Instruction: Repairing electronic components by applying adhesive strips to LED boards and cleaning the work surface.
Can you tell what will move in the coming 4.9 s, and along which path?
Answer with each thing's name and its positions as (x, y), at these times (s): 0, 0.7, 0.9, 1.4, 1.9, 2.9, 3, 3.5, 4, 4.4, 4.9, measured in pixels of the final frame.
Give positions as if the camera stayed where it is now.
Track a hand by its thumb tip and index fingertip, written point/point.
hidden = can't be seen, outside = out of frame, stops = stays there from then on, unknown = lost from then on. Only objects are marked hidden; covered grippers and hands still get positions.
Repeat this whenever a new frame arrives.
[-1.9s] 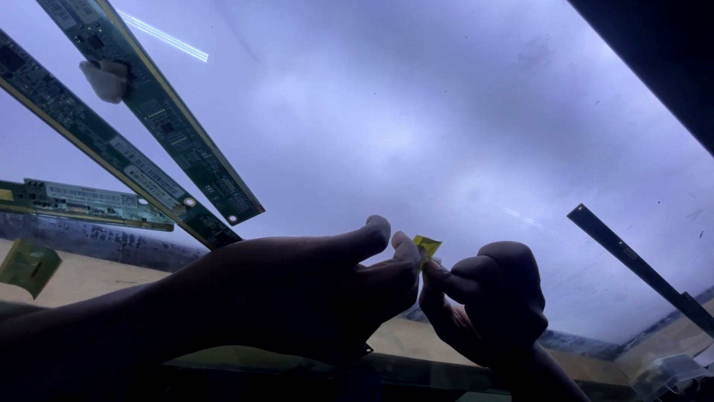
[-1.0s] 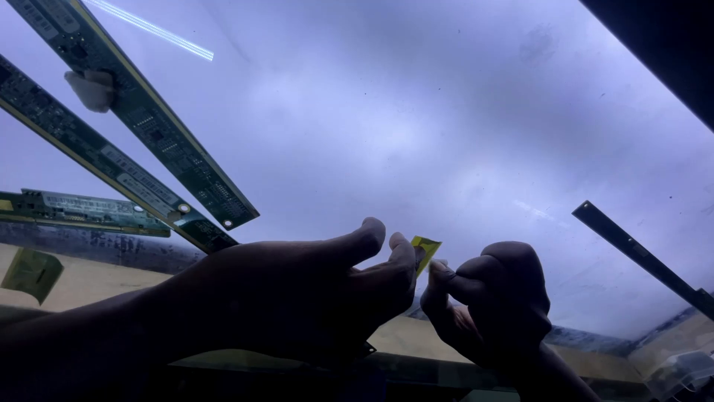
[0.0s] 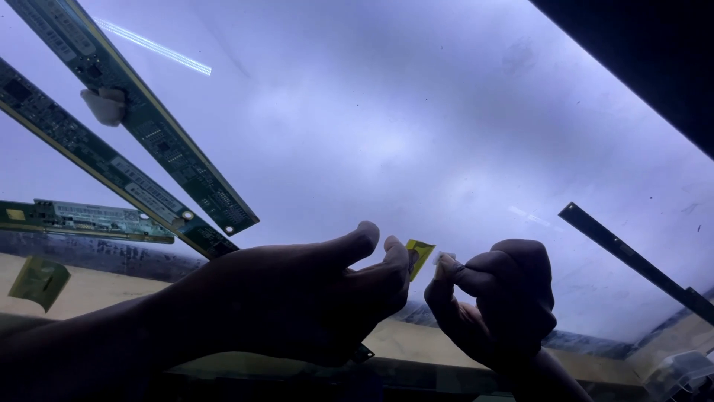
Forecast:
yellow flexible film chip: (418, 257) (419, 257) (420, 261) (376, 363) (376, 363) (376, 363) (376, 363) (376, 363) (408, 273) (410, 262) (407, 259)
small white cotton wad: (444, 259) (438, 250) (474, 273) (454, 337) (419, 349) (404, 338) (407, 341) (400, 328) (423, 275) (427, 276) (429, 267)
left hand: (374, 287)/(365, 267) (375, 284)/(376, 261) (372, 282)/(380, 256) (415, 347)/(423, 349) (407, 353)/(404, 350) (402, 382)/(384, 367) (400, 378)/(382, 371) outside/(382, 385) (365, 286)/(358, 277) (370, 300)/(345, 276) (366, 289)/(344, 274)
right hand: (446, 255)/(448, 276) (444, 251)/(447, 270) (481, 268)/(488, 281) (474, 314)/(460, 318) (441, 352)/(438, 317) (410, 332)/(413, 318) (413, 340)/(415, 323) (400, 330)/(404, 328) (431, 269)/(433, 293) (431, 273)/(433, 289) (432, 267)/(432, 283)

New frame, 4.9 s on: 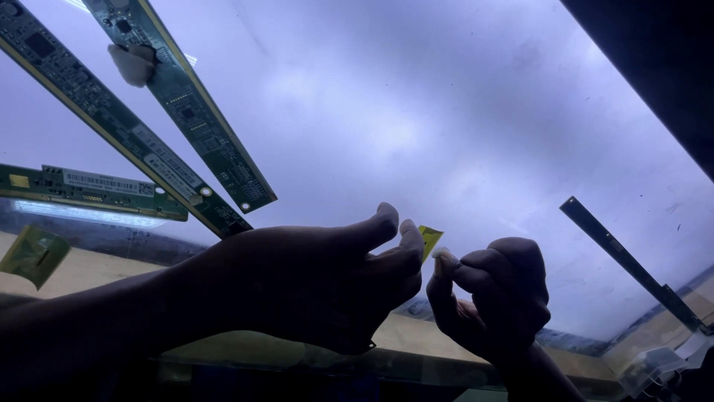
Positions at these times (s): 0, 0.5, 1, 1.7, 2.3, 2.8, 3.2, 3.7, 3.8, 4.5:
small white cotton wad: (441, 254) (428, 256) (426, 259) (422, 265) (433, 267) (442, 245) (436, 249) (445, 242) (436, 239) (451, 234)
left hand: (385, 271)/(360, 258) (386, 280)/(356, 263) (386, 278)/(352, 265) (386, 275)/(387, 247) (389, 275)/(381, 244) (386, 279)/(369, 252) (385, 276)/(369, 254) (385, 284)/(380, 249) (387, 281)/(380, 250) (388, 275)/(368, 251)
right hand: (444, 254)/(444, 268) (435, 259)/(433, 266) (435, 264)/(434, 275) (431, 271)/(429, 284) (444, 263)/(445, 283) (447, 242)/(453, 264) (445, 243)/(450, 263) (448, 239)/(453, 260) (445, 242)/(450, 259) (454, 233)/(460, 260)

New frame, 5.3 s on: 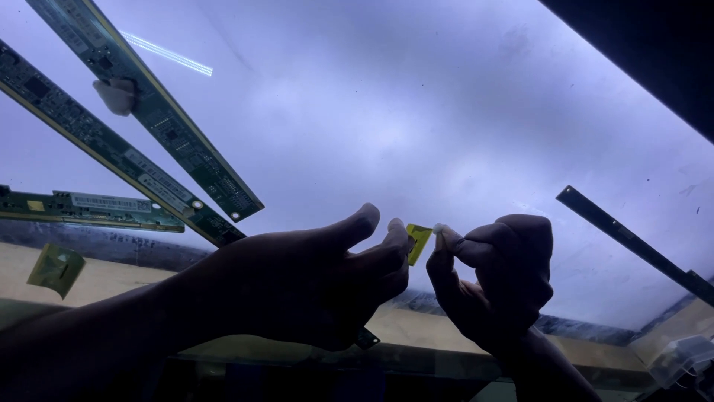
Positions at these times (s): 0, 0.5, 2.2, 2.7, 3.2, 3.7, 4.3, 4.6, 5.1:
yellow flexible film chip: (417, 242) (415, 239) hidden (409, 230) (419, 231) (422, 234) (429, 233) stops
small white cotton wad: (438, 229) (433, 227) outside outside (435, 218) (445, 225) (438, 241) (432, 238) (435, 249)
right hand: (443, 228)/(452, 261) (437, 227)/(447, 255) outside outside (440, 218)/(447, 243) (452, 220)/(456, 249) (450, 235)/(451, 251) (447, 238)/(448, 253) (451, 245)/(450, 258)

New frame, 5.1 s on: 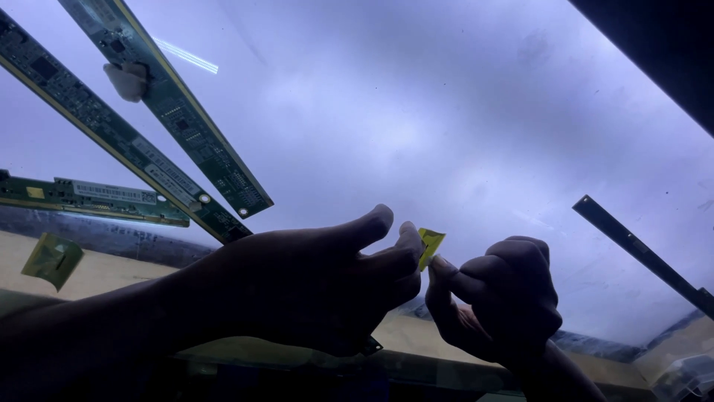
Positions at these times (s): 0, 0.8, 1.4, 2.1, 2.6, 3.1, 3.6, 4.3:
yellow flexible film chip: (428, 246) (421, 255) (421, 285) (415, 284) (440, 261) (430, 241) (429, 230) (426, 227)
small white cotton wad: (433, 260) (454, 264) (476, 272) (481, 275) (478, 272) (429, 263) (430, 253) (426, 258)
left hand: (383, 279)/(356, 264) (390, 288)/(393, 270) (415, 281)/(427, 275) (410, 274)/(419, 273) (420, 279)/(414, 294) (378, 272)/(402, 250) (373, 275)/(372, 253) (372, 273)/(375, 247)
right hand: (450, 256)/(449, 269) (465, 260)/(468, 279) (482, 263)/(492, 289) (491, 266)/(497, 286) (486, 263)/(491, 282) (437, 260)/(443, 275) (436, 253)/(435, 266) (434, 261)/(431, 267)

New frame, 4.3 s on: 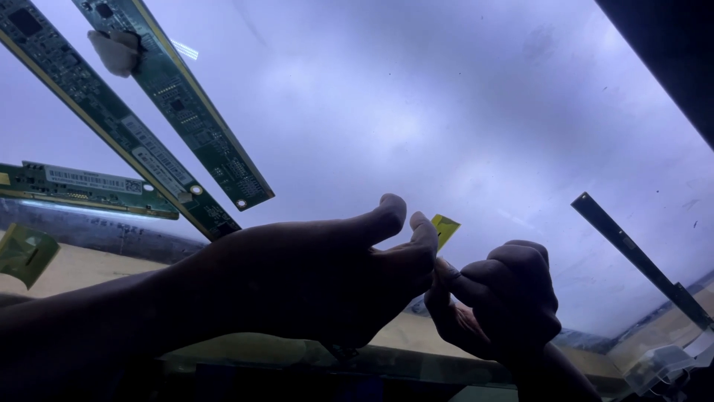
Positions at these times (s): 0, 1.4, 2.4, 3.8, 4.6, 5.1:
yellow flexible film chip: (444, 230) (445, 231) (447, 236) (459, 237) stops
small white cotton wad: (437, 261) (444, 250) (463, 244) (467, 253) (466, 240) (465, 235)
left hand: (387, 277)/(388, 249) (393, 272)/(389, 250) (400, 273)/(419, 239) (404, 267)/(447, 234) (403, 270)/(447, 233) (400, 262)/(445, 234)
right hand: (446, 264)/(443, 270) (455, 251)/(455, 260) (471, 243)/(470, 259) (475, 244)/(481, 265) (472, 238)/(473, 258) (471, 233)/(472, 254)

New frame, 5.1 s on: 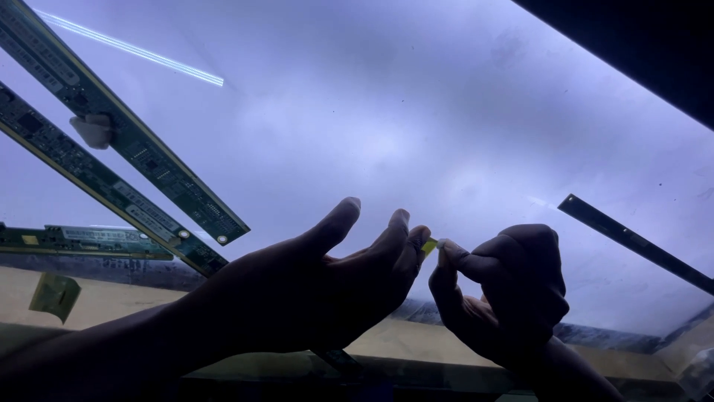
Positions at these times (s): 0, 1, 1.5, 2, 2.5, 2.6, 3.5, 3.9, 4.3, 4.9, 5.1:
yellow flexible film chip: (428, 246) (426, 250) (406, 250) (411, 281) outside outside outside outside outside outside outside
small white cotton wad: (443, 243) (463, 256) (468, 255) (480, 278) (303, 368) outside outside outside outside hidden hidden
left hand: (375, 276)/(419, 245) (387, 287)/(420, 245) (398, 269)/(370, 239) (397, 290)/(396, 283) outside outside outside outside outside outside outside
right hand: (449, 241)/(452, 262) (471, 247)/(478, 266) (475, 248)/(485, 273) (477, 272)/(484, 277) (310, 367)/(329, 362) outside/(359, 399) outside outside outside (303, 374)/(300, 361) (246, 322)/(245, 302)

